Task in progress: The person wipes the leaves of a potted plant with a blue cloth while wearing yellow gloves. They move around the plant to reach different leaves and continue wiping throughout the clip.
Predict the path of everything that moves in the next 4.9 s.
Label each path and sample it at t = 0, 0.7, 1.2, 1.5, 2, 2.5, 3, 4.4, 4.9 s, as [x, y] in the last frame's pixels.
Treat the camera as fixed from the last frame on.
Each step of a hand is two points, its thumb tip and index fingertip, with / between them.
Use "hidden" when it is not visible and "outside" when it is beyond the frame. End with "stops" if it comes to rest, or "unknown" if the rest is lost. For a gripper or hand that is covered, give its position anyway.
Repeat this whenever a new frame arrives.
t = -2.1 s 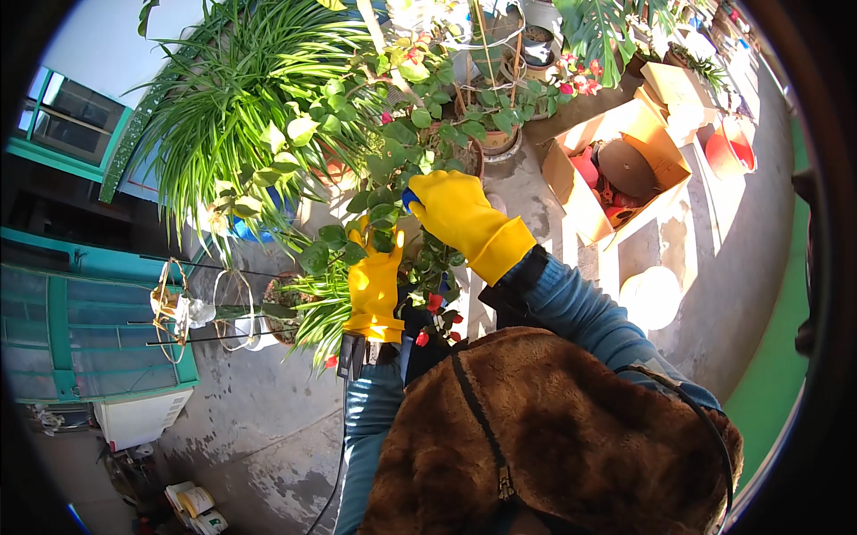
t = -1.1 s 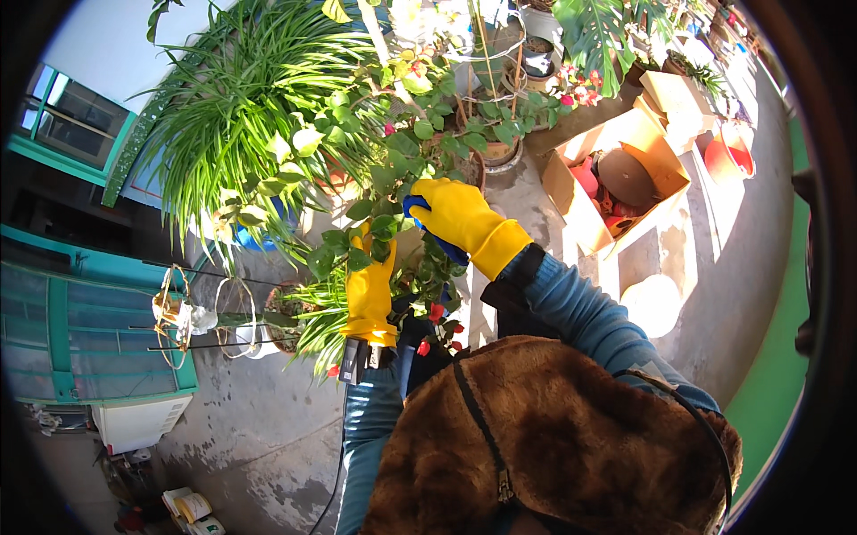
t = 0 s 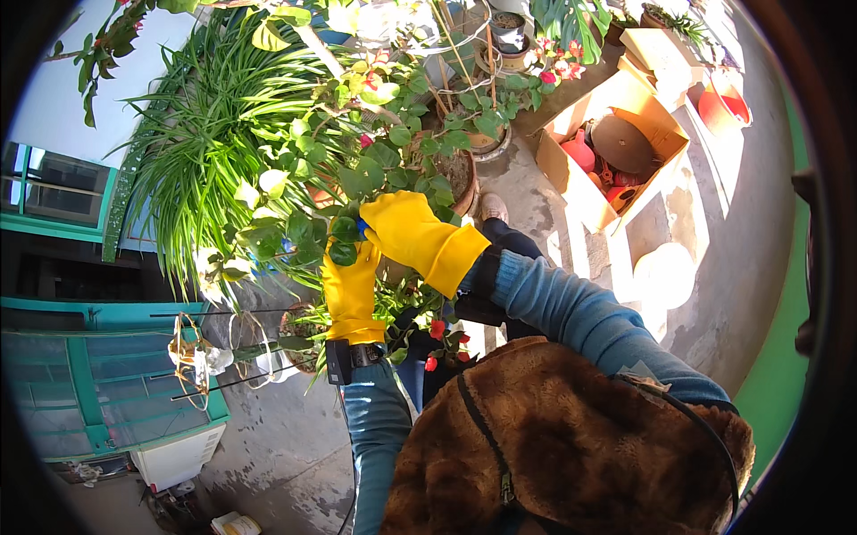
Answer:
blue cloth: [363, 226] [356, 224] [390, 236] [380, 214] [385, 213] [366, 226] [362, 242] [391, 231] [377, 243]
left hand: [364, 246]/[357, 241] [354, 240]/[349, 227] [369, 242]/[359, 223] [361, 242]/[361, 223] [338, 254]/[345, 232] [377, 271]/[366, 260] [380, 270]/[370, 265] [376, 267]/[354, 232] [379, 263]/[369, 235]
right hand: [374, 234]/[375, 222] [374, 233]/[373, 223] [397, 241]/[399, 233] [385, 222]/[388, 210] [384, 215]/[389, 204] [374, 225]/[377, 215] [373, 247]/[372, 235] [389, 235]/[387, 220] [380, 246]/[383, 235]

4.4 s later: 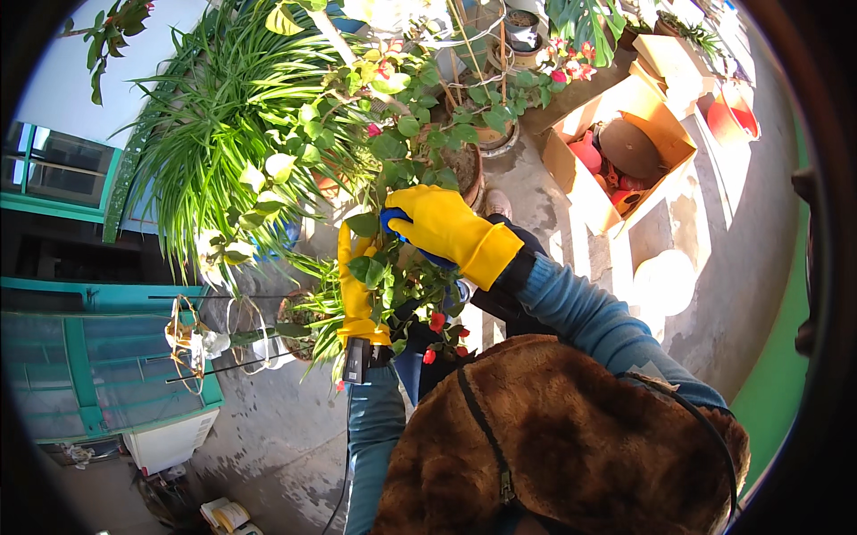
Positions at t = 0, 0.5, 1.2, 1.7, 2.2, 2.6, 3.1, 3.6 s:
blue cloth: [395, 221] [381, 232] [370, 217] [363, 230] [446, 214] [456, 219] [445, 254] [441, 274]
left hand: [379, 256]/[357, 220] [382, 253]/[372, 224] [388, 253]/[373, 221] [384, 252]/[376, 223] [320, 242]/[335, 222] [340, 243]/[348, 224] [415, 238]/[424, 225] [409, 251]/[407, 242]
right hand: [393, 225]/[392, 209] [383, 235]/[387, 224] [366, 221]/[368, 206] [364, 234]/[362, 221] [436, 203]/[433, 186] [449, 206]/[445, 192] [428, 224]/[418, 218] [430, 260]/[417, 232]

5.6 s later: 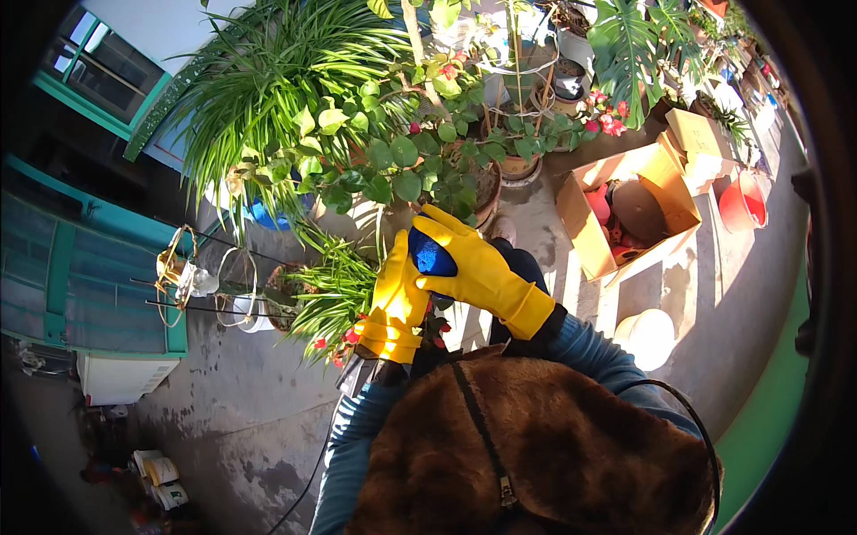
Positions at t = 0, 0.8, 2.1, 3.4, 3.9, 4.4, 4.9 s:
blue cloth: [430, 254] [416, 196] [391, 215] [403, 187] [379, 203] [379, 196] [406, 186]
left hand: [429, 258]/[418, 235] [373, 210]/[367, 200] [389, 218]/[389, 212] [373, 195]/[376, 188] [381, 206]/[380, 199] [380, 205]/[379, 201] [364, 222]/[367, 212]
right hand: [424, 280]/[415, 221] [415, 204]/[413, 174] [404, 221]/[385, 207] [407, 192]/[398, 175] [385, 204]/[375, 187] [390, 197]/[380, 185] [412, 192]/[402, 170]

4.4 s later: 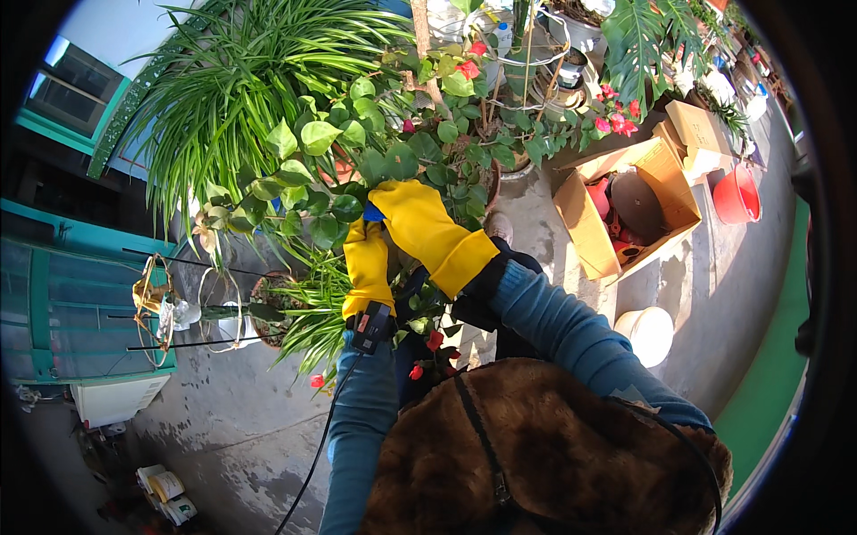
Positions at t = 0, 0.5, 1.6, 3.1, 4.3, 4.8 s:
blue cloth: [374, 213] [407, 204] [384, 225] [355, 249] [363, 282] [572, 293]
left hand: [373, 219]/[372, 212] [358, 242]/[359, 228] [326, 220]/[319, 214] [358, 240]/[353, 221] [330, 249]/[356, 234] [314, 305]/[325, 273]
right hand: [387, 214]/[375, 199] [414, 210]/[402, 185] [388, 232]/[376, 204] [365, 252]/[351, 225] [373, 289]/[369, 272] [563, 280]/[562, 257]

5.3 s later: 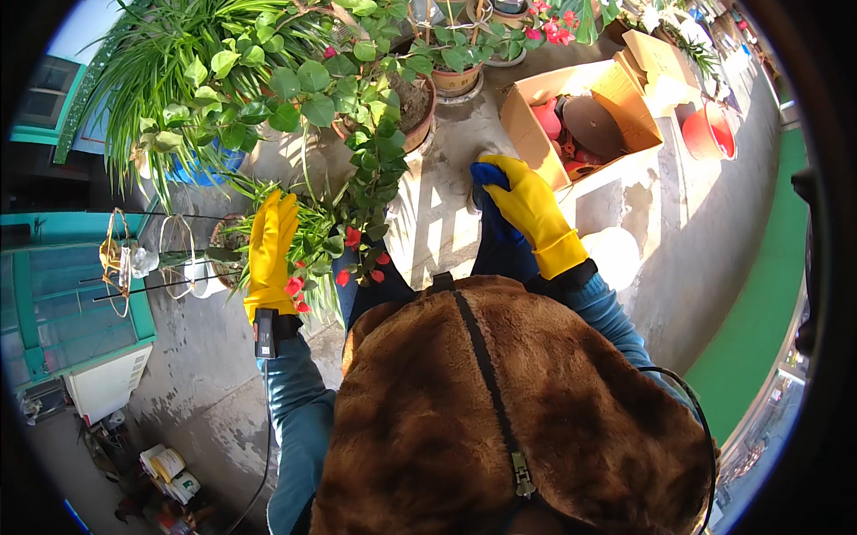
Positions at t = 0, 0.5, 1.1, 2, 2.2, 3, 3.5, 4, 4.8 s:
blue cloth: [491, 191] [506, 191] [522, 201] [447, 158] [421, 122] [527, 168] [594, 199] [497, 151] [481, 176]
left hand: [266, 212]/[276, 194] [366, 237]/[340, 211] [375, 230]/[363, 210] [277, 117]/[282, 95] [274, 87]/[280, 73] [437, 233]/[432, 222] [366, 206]/[354, 191] [446, 263]/[444, 267] [457, 321]/[452, 329]
right hand: [488, 185]/[485, 163] [507, 185]/[504, 165] [521, 193]/[520, 178] [441, 155]/[439, 132] [415, 119]/[410, 96] [524, 166]/[526, 140] [596, 180]/[602, 161] [498, 148]/[497, 130] [479, 177]/[482, 169]

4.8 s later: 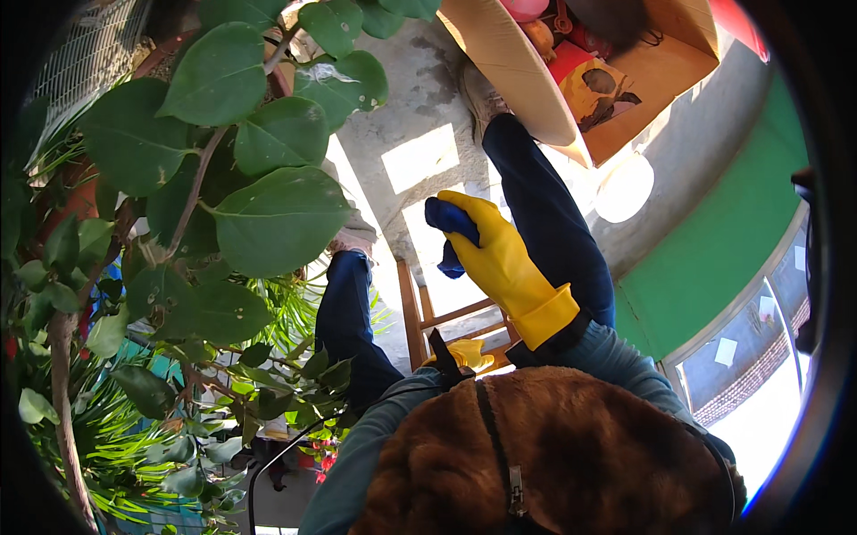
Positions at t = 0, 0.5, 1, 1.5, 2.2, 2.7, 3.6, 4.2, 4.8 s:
blue cloth: [451, 230] [442, 215] [396, 170] [393, 180] [464, 241] [495, 240] hidden hidden [614, 242]
wooden stool: [453, 321] [446, 311] [432, 283] hidden hidden hidden hidden hidden hidden
left hand: [457, 312]/[452, 308] [469, 330]/[461, 324] [467, 306]/[456, 296] [431, 267]/[435, 246] [356, 386]/[325, 368] [287, 367]/[262, 361] [283, 370]/[268, 366] [278, 369]/[268, 366] [287, 358]/[274, 351]
right hand: [448, 237]/[444, 200] [440, 222]/[436, 189] [388, 172]/[381, 141] [371, 172]/[367, 146] [457, 247]/[441, 211] [491, 253]/[478, 205] [574, 292]/[577, 281] [573, 312]/[576, 297] [602, 253]/[609, 224]

